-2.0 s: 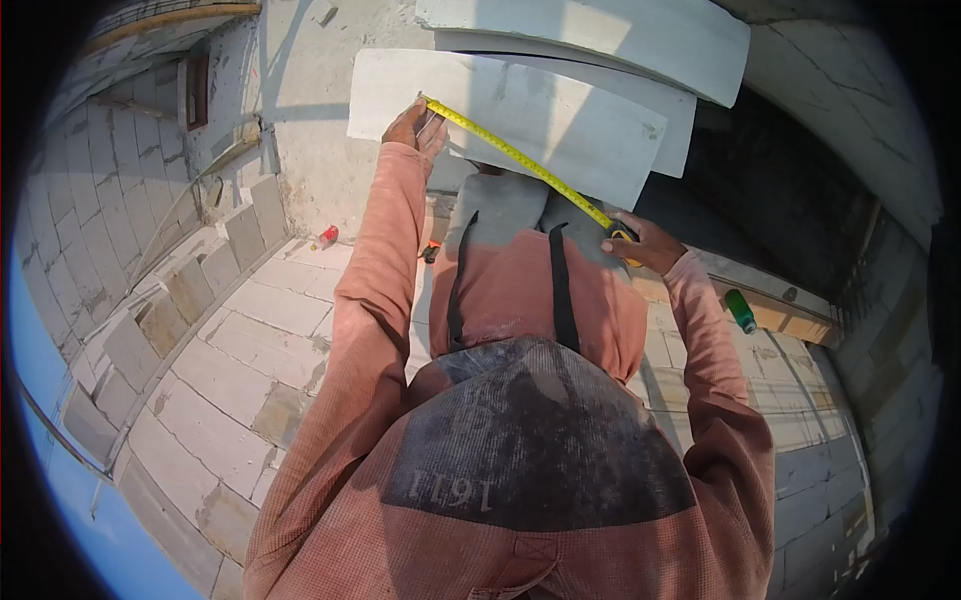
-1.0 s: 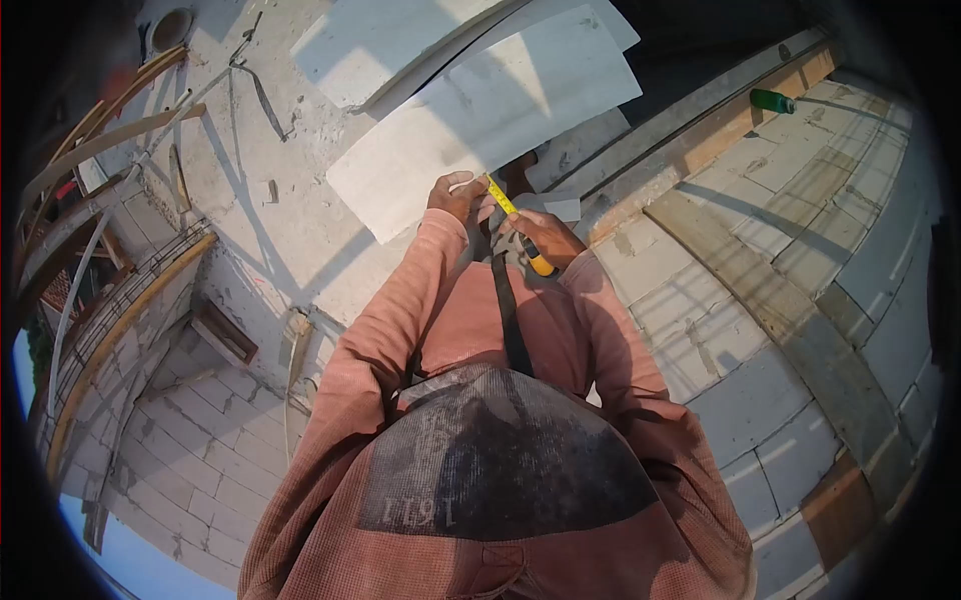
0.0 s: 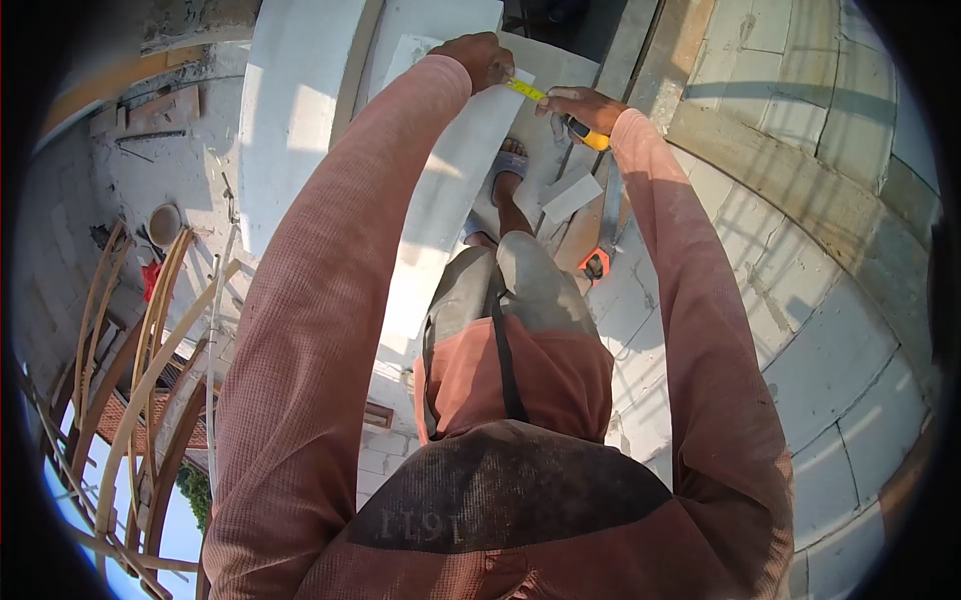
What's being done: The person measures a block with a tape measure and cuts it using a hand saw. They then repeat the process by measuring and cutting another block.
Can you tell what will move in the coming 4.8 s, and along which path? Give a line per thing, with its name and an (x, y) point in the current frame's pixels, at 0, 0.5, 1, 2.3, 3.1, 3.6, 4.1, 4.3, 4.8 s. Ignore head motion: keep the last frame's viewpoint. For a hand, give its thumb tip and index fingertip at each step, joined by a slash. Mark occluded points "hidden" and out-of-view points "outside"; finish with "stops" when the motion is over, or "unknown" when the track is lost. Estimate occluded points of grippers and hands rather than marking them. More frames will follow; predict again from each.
yellow and black tape measure: (589, 132) (581, 130) (581, 120) (582, 121) (581, 120) (581, 121) (583, 119) (582, 120) (569, 137)
left hand: (501, 74)/(506, 69) (503, 69)/(503, 62) (501, 66)/(502, 61) (501, 71)/(503, 64) (504, 73)/(501, 65) (501, 68)/(499, 61) (504, 69)/(499, 62) (505, 70)/(500, 62) (497, 92)/(482, 73)
right hand: (541, 99)/(541, 118) (541, 95)/(538, 107) (540, 90)/(532, 107) (539, 91)/(534, 108) (540, 90)/(534, 107) (539, 91)/(533, 108) (540, 93)/(533, 106) (539, 92)/(533, 107) (529, 115)/(524, 128)

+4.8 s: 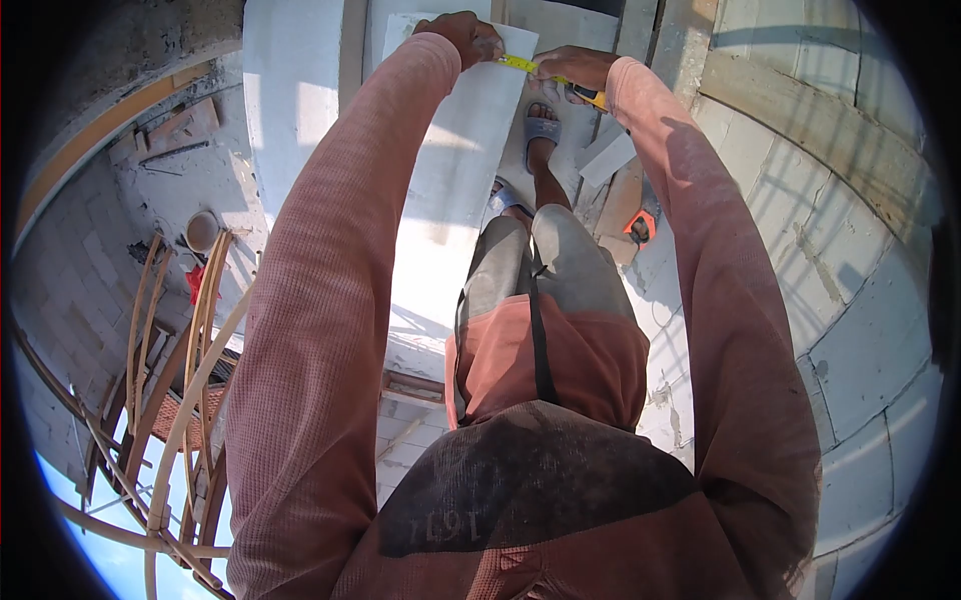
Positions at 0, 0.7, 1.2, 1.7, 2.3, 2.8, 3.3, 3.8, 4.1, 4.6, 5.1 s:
yellow and black tape measure: (587, 94) (569, 148) (556, 178) (543, 210) (536, 227) (530, 245) (522, 350) (494, 334) (409, 276) (279, 225) (286, 223)
left hand: (501, 57)/(483, 39) (484, 111)/(473, 94) (474, 144)/(464, 125) (466, 186)/(455, 166) (461, 204)/(451, 186) (458, 219)/(451, 204) (455, 333)/(459, 323) (457, 353)/(453, 332) (447, 365)/(441, 354) (358, 363)/(352, 347) (433, 166)/(401, 140)
right hand: (538, 75)/(537, 90) (516, 133)/(515, 141) (507, 168)/(507, 176) (496, 202)/(499, 208) (490, 223)/(491, 229) (483, 248)/(489, 247) (491, 385)/(502, 323) (464, 370)/(473, 309) (409, 319)/(402, 249) (287, 240)/(270, 215) (579, 265)/(589, 262)

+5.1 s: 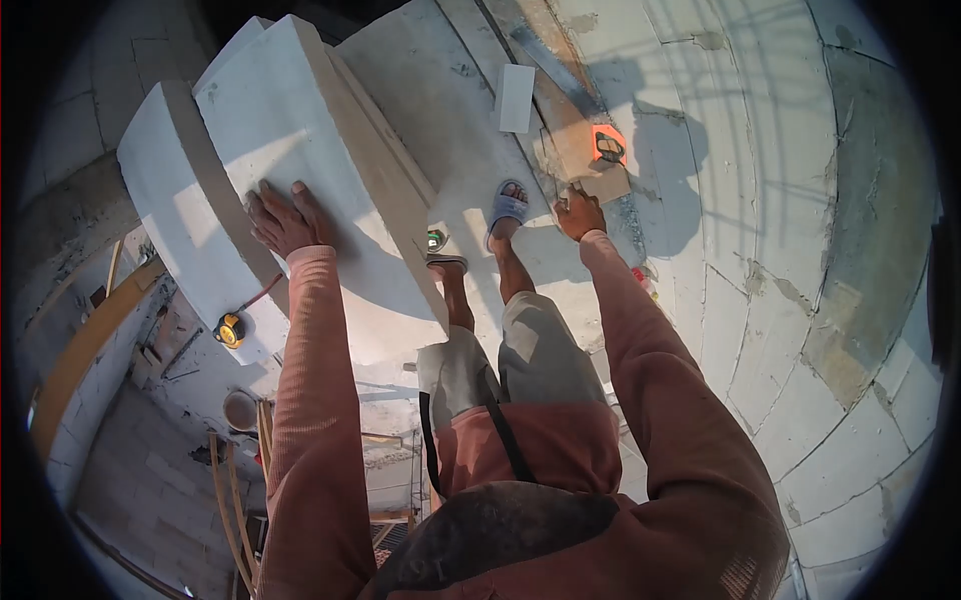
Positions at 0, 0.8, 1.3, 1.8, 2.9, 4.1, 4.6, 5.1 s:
hand saw with orange handle: (586, 108) (592, 119) (594, 120) (580, 130) (264, 186) (248, 222) (268, 235) (263, 246)
left hand: (297, 185)/(260, 185) (351, 210)/(318, 171) unknown
right hand: (557, 205)/(567, 196) (596, 168)/(599, 154) (594, 162)/(605, 154) (581, 172)/(582, 160) (290, 256)/(323, 264) (279, 285)/(300, 291) (313, 292)/(326, 300) (314, 310)/(333, 315)

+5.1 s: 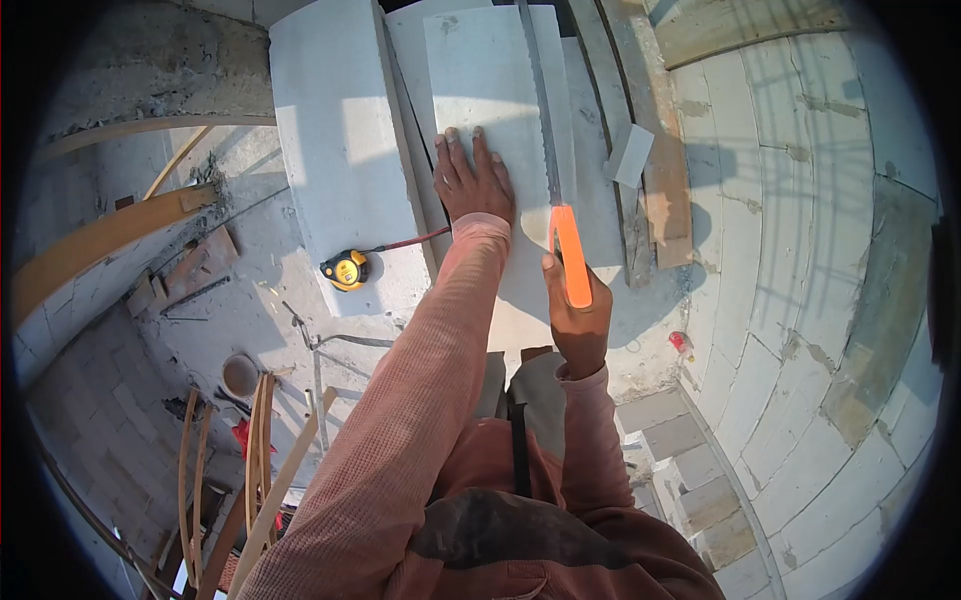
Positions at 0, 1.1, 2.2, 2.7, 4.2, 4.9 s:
hand saw with orange handle: (554, 180) (565, 333) (559, 365) (565, 183) (545, 111) (549, 152)
right hand: (547, 264)/(554, 276) (554, 443)/(558, 449) (546, 470)/(551, 473) (552, 253)/(559, 263) (538, 158)/(548, 180) (540, 218)/(547, 229)

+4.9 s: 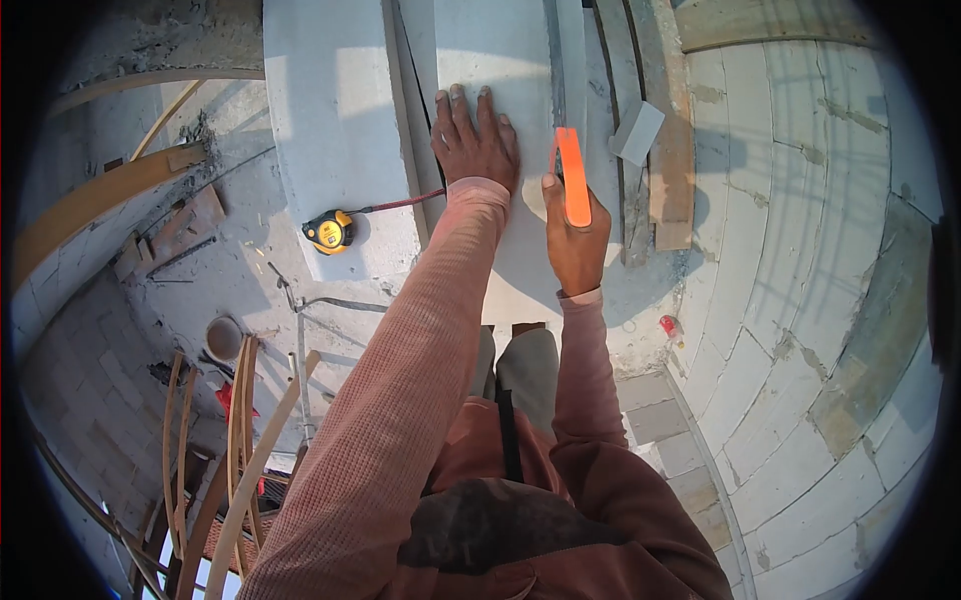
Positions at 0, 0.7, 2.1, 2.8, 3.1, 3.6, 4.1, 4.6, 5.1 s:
hand saw with orange handle: (562, 115) (564, 154) (654, 175) (658, 191) (657, 220) (637, 253) (663, 238) (711, 176) (712, 84)
left hand: (499, 123)/(480, 92) (501, 124)/(482, 92) (514, 125)/(480, 90) (508, 120)/(488, 86) (514, 122)/(490, 86) (514, 123)/(498, 86) (564, 141)/(556, 96) (520, 56)/(467, 30) (523, 267)/(449, 259)
right hand: (546, 186)/(552, 199) (545, 230)/(555, 241) (587, 259)/(595, 254) (602, 267)/(596, 270) (608, 297)/(599, 306) (593, 340)/(585, 350) (625, 341)/(619, 355) (722, 279)/(721, 287) (735, 209)/(724, 227)

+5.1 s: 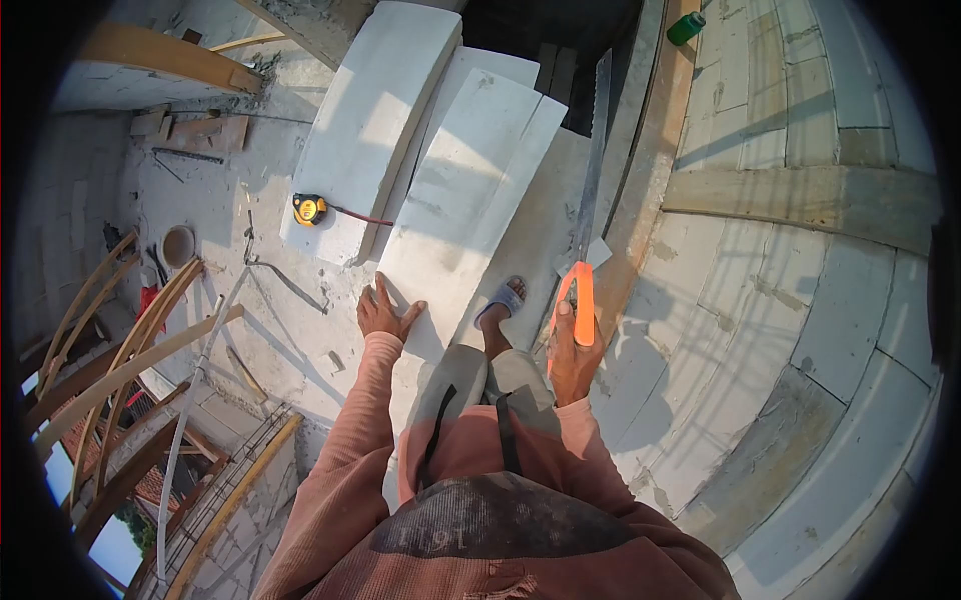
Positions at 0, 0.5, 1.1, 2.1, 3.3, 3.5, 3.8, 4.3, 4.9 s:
hand saw with orange handle: (589, 217) (509, 206) (487, 177) (505, 159) (511, 154) (486, 202) (514, 140) (514, 141) (506, 158)
left hand: (422, 307)/(374, 275) (433, 256)/(408, 213) (453, 173)/(445, 141) stops
right hand: (565, 307)/(560, 322) (472, 279)/(473, 300) (438, 227)/(443, 247) (460, 207)/(465, 231) (472, 195)/(480, 212) (437, 263)/(446, 278) (475, 179)/(484, 198) (477, 176)/(485, 195) (470, 199)/(479, 216)

